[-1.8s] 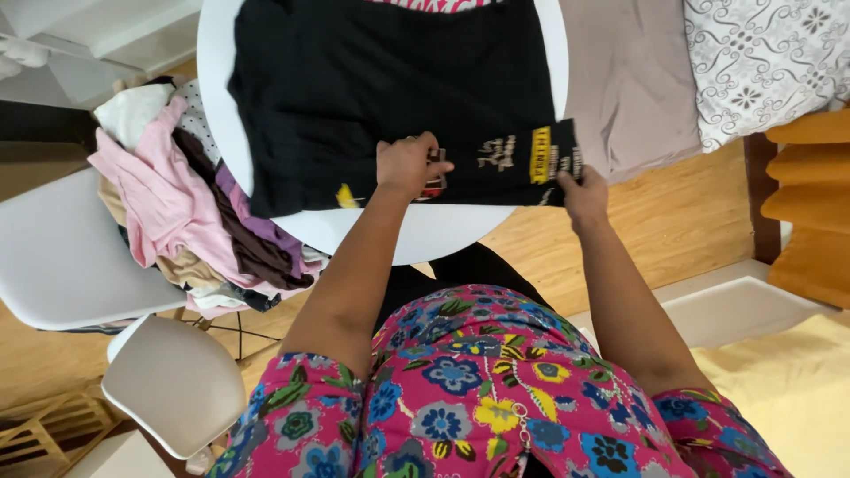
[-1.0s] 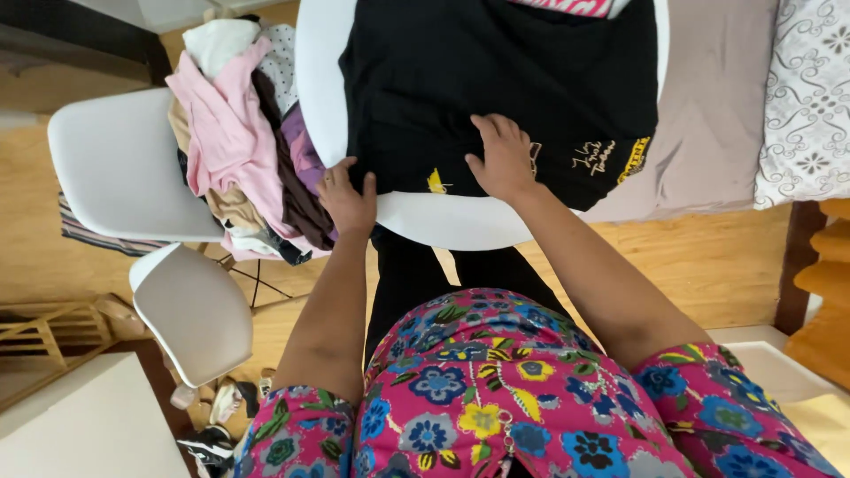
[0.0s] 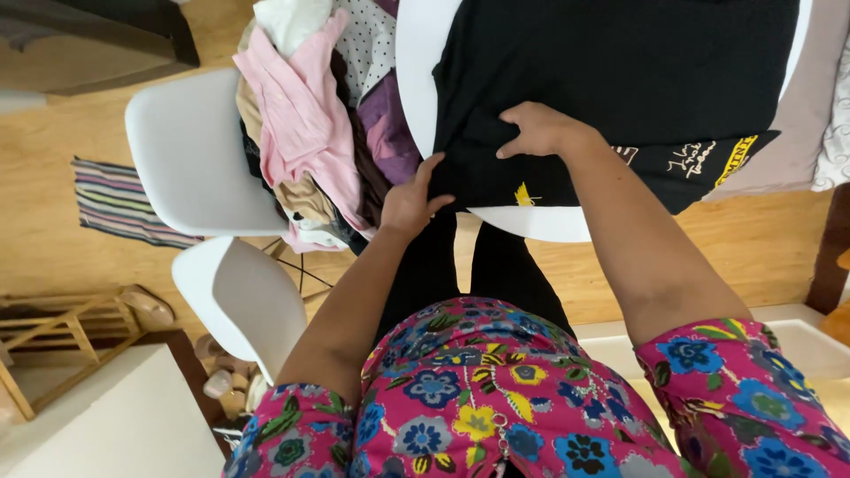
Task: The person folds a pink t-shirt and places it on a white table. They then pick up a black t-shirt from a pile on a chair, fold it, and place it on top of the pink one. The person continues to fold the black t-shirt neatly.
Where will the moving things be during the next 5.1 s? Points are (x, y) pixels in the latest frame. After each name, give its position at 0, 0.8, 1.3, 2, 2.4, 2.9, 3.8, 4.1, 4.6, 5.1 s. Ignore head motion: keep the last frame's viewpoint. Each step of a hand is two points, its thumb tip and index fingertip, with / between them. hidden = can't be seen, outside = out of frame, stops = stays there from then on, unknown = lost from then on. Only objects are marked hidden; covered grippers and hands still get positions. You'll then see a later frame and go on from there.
black printed t-shirt: (608, 96) (603, 119) (584, 96) (592, 98) (588, 100) (574, 98) (617, 110) (633, 105) (635, 106) (624, 115)
left hand: (445, 195)/(435, 155) (405, 193)/(401, 170) (527, 166)/(557, 148) (499, 159)/(493, 132) (494, 119)/(489, 116) (559, 189)/(545, 151) (552, 208)/(537, 161) (484, 189)/(456, 156) (462, 179)/(443, 184) (500, 178)/(515, 168)
right hand: (501, 157)/(502, 130) (526, 114)/(536, 95) (569, 183)/(574, 167) (729, 199)/(720, 174) (746, 177)/(739, 158) (705, 157)/(709, 153) (574, 201)/(592, 154) (565, 204)/(587, 155) (501, 233)/(508, 185) (527, 141)/(533, 96)

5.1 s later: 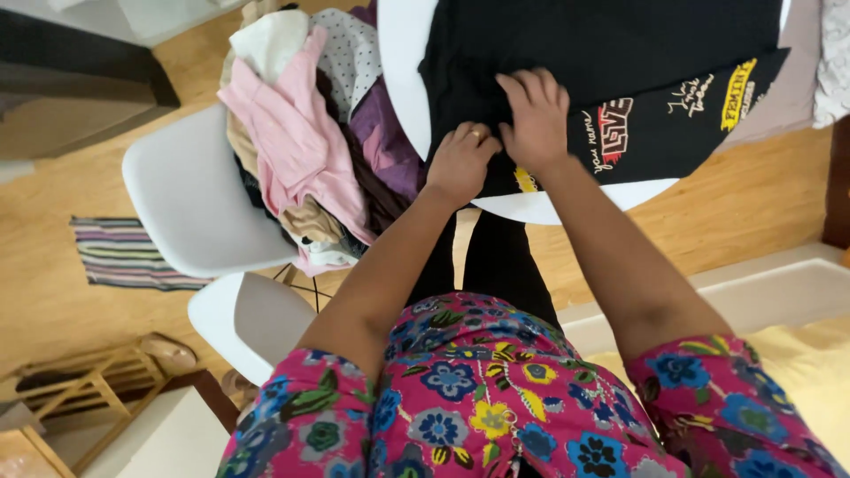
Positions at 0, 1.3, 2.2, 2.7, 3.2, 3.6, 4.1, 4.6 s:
black printed t-shirt: (598, 80) (606, 56) (606, 55) (600, 51) (599, 51) (595, 51) (592, 35) (611, 46)
left hand: (483, 162)/(496, 150) (489, 106)/(496, 97) (467, 174)/(492, 142) (477, 131)/(441, 100) (459, 129)/(461, 108) (457, 114)/(450, 98) (462, 119)/(440, 88) (516, 139)/(518, 121)
right hand: (504, 121)/(502, 75) (547, 118)/(541, 88) (570, 135)/(561, 126) (562, 101)/(571, 95) (562, 99)/(567, 84) (565, 96)/(574, 85) (552, 107)/(562, 88) (542, 159)/(536, 119)

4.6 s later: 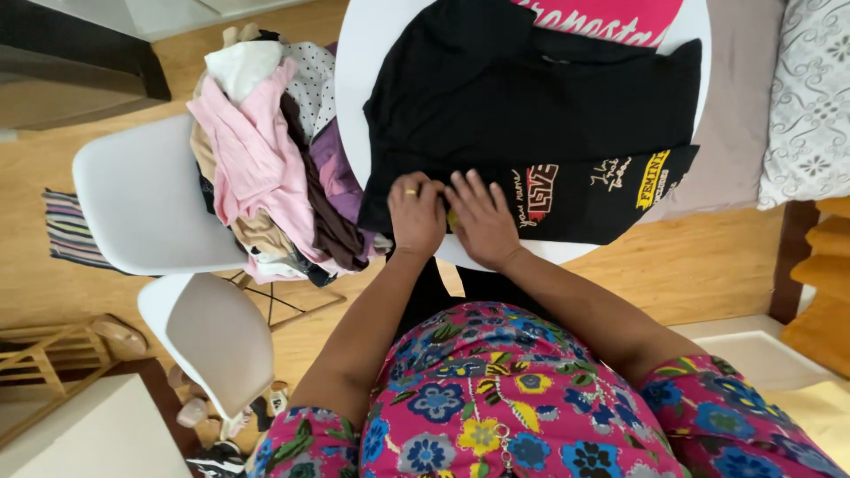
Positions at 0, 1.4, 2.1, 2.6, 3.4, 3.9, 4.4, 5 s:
black printed t-shirt: (526, 130) (542, 144) (547, 166) (537, 190) (520, 186) (512, 201) (512, 207) (520, 198)
left hand: (438, 199)/(439, 184) (536, 94)/(556, 75) (465, 102)/(472, 86) (431, 191)/(441, 181) (481, 221)/(498, 183) (413, 131)/(387, 100) (415, 111)/(374, 117) (413, 120)/(379, 129)
right hand: (460, 222)/(454, 186) (590, 111)/(589, 91) (687, 117)/(697, 113) (674, 191)/(672, 190) (585, 218)/(613, 166) (661, 161)/(709, 150) (675, 165)/(689, 170) (682, 143)/(695, 137)

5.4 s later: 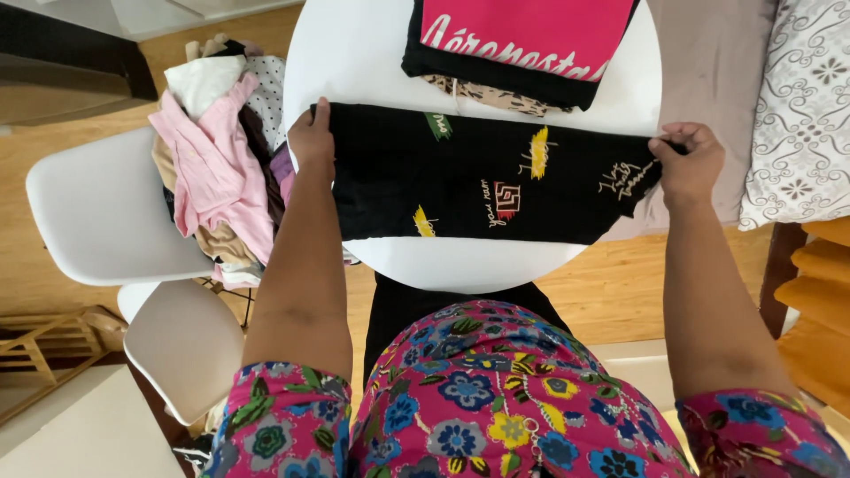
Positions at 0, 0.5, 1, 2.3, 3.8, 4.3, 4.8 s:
black printed t-shirt: (485, 177) (491, 164) (490, 167) (516, 133) (459, 165) (445, 171) (449, 173)
left hand: (323, 100)/(331, 122) (358, 102)/(339, 86) (398, 139)/(379, 97) (409, 189)/(415, 174) (496, 168)/(481, 118) (549, 220)/(558, 171) (539, 169)/(541, 145)
right hand: (651, 143)/(666, 130) (553, 146)/(567, 114) (475, 187)/(469, 151) (480, 164)/(476, 151) (568, 147)/(614, 116) (591, 162)/(589, 163) (582, 160)/(599, 144)

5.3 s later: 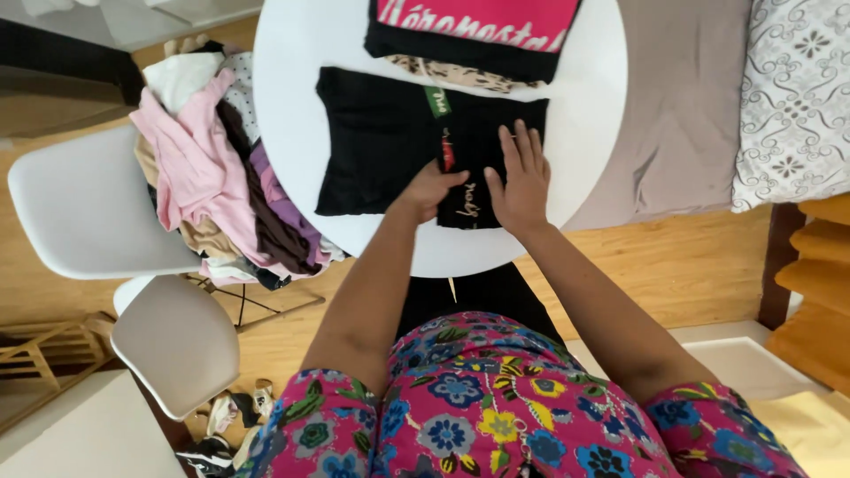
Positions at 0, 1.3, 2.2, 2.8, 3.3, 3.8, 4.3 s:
black printed t-shirt: (432, 149) (453, 137) (462, 137) (476, 135) (464, 151) (465, 151) (476, 136)
left hand: (471, 176)/(471, 160) (473, 155)/(468, 139) (410, 143)/(409, 104) (425, 168)/(374, 108) (455, 131)/(419, 83) (473, 134)/(455, 89) (490, 156)/(468, 114)
right hand: (489, 168)/(506, 127) (494, 165)/(519, 123) (481, 148)/(503, 107) (490, 149)/(517, 111) (493, 148)/(535, 105) (491, 155)/(518, 105) (497, 162)/(519, 114)

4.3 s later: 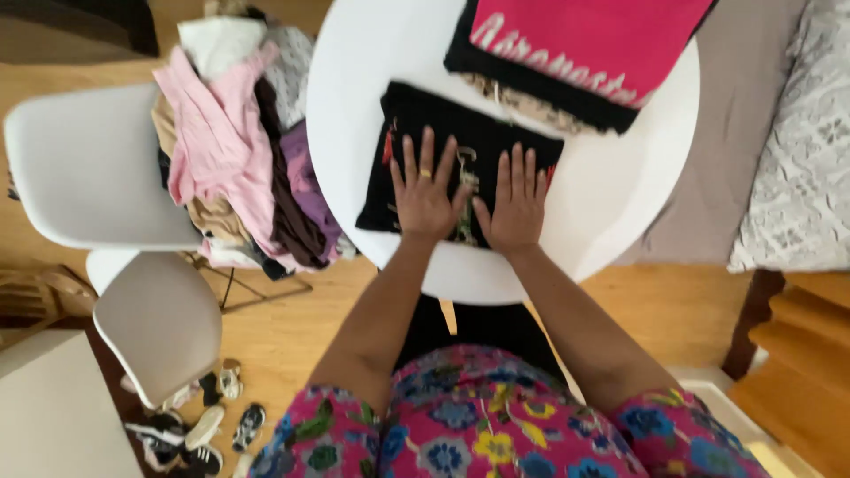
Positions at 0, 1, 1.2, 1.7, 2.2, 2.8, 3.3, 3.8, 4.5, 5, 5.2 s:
black printed t-shirt: (460, 167) (462, 156) (470, 151) (469, 99) (420, 69) (514, 7) (525, 7) outside outside outside outside
left hand: (470, 189)/(455, 144) (504, 120)/(485, 102) (506, 110)/(495, 89) (470, 93)/(481, 69) (378, 44)/(410, 16) outside outside (437, 8)/outside outside (519, 20)/outside (520, 16)/outside
right hand: (476, 196)/(506, 154) (457, 195)/(441, 176) (426, 243)/(412, 218) (501, 194)/(466, 203) (500, 140)/(489, 127) (626, 42)/(647, 6) (638, 43)/(640, 36) (631, 23)/outside (604, 36)/outside (523, 15)/outside (529, 15)/outside

